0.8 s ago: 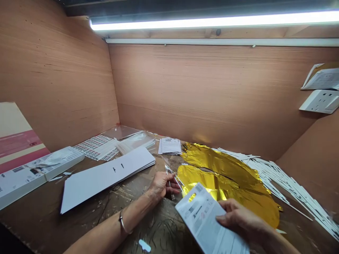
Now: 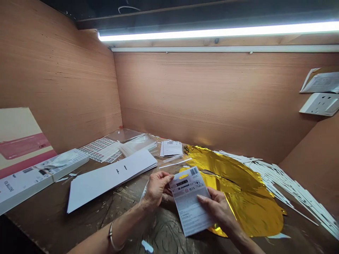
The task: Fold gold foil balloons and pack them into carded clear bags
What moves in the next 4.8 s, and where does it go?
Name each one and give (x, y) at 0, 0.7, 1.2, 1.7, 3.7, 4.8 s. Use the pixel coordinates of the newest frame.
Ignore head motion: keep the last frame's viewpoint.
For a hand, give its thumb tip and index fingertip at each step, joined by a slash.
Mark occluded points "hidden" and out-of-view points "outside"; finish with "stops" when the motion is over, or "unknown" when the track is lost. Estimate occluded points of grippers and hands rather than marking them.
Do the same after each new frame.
white printed folding card: (192, 201) (183, 195) (182, 191) (183, 186) (185, 175) (184, 179)
clear plastic bag: (174, 169) (191, 166) (186, 173) (184, 182) (184, 179) (184, 183)
left hand: (174, 175)/(171, 178) (175, 179)/(174, 179) (173, 184)/(176, 183) (173, 184)/(177, 184) (182, 192)/(185, 181) (192, 181)/(190, 173)
right hand: (199, 196)/(196, 196) (199, 188)/(196, 185) (192, 190)/(187, 186) (195, 188)/(189, 185) (268, 185)/(268, 185) (198, 196)/(195, 197)

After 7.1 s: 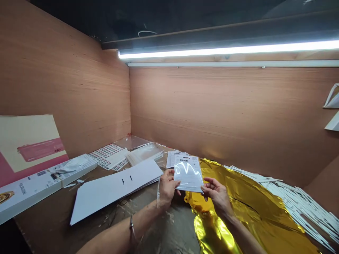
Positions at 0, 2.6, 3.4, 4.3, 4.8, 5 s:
white printed folding card: (188, 174) (179, 158) stops
clear plastic bag: (188, 174) (179, 158) stops
gold foil balloon: (246, 212) (246, 212) (229, 217) (243, 172) (216, 214) (211, 217)
right hand: (201, 185)/(203, 180) outside (276, 222)/(273, 222) (273, 138)/(278, 141) outside unknown

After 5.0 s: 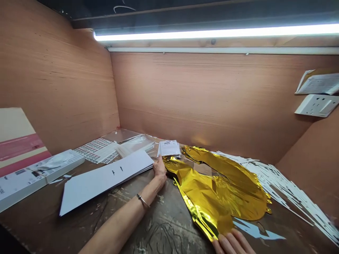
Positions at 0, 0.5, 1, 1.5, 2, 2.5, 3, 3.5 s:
gold foil balloon: (197, 195) (198, 201) (202, 208) (202, 211) (190, 207) (190, 205) (195, 201) (200, 197)
left hand: (163, 157)/(164, 160) (166, 160)/(163, 161) (182, 164)/(183, 162) (201, 233)/(200, 238) (190, 213)/(189, 214) outside/(200, 220) outside/(199, 214) (189, 197)/(190, 199)

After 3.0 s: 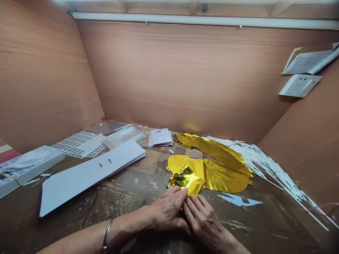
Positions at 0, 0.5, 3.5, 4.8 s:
white printed folding card: (95, 171) (95, 171) (119, 165) (176, 186)
left hand: (189, 231)/(191, 194) (182, 181)/(183, 183) (108, 185)/(113, 181) (179, 212)/(175, 181)
right hand: (188, 215)/(180, 204) (201, 189)/(198, 193) unknown

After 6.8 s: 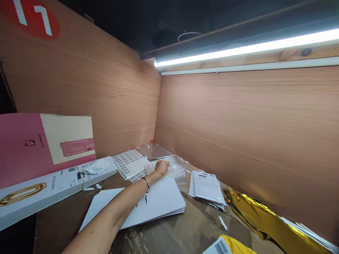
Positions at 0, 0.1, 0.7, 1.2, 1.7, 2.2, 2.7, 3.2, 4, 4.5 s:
clear plastic bag: (170, 168) (171, 168) outside outside outside (221, 240) (236, 249) outside outside outside

